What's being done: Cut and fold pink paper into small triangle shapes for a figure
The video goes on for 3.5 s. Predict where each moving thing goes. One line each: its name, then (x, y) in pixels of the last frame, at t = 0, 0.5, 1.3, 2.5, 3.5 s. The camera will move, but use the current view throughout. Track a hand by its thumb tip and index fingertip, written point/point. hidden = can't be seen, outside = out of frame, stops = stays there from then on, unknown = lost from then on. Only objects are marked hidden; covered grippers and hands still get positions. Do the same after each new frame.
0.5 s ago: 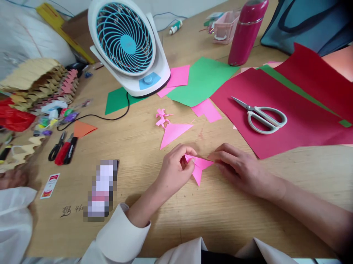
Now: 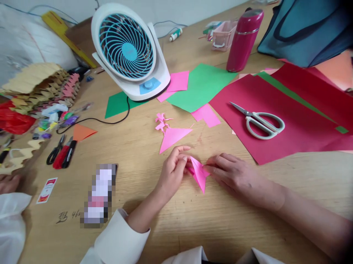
folded pink paper triangle: (199, 173) (202, 175) (212, 177) (205, 174) (205, 173)
left hand: (187, 157)/(190, 150) (193, 170)/(200, 173) (209, 196)/(211, 173) (224, 225)/(212, 172) (224, 222)/(207, 170)
right hand: (213, 175)/(206, 174) (219, 176)/(211, 180) (239, 158)/(238, 160) (220, 182)/(208, 165) (216, 182)/(211, 157)

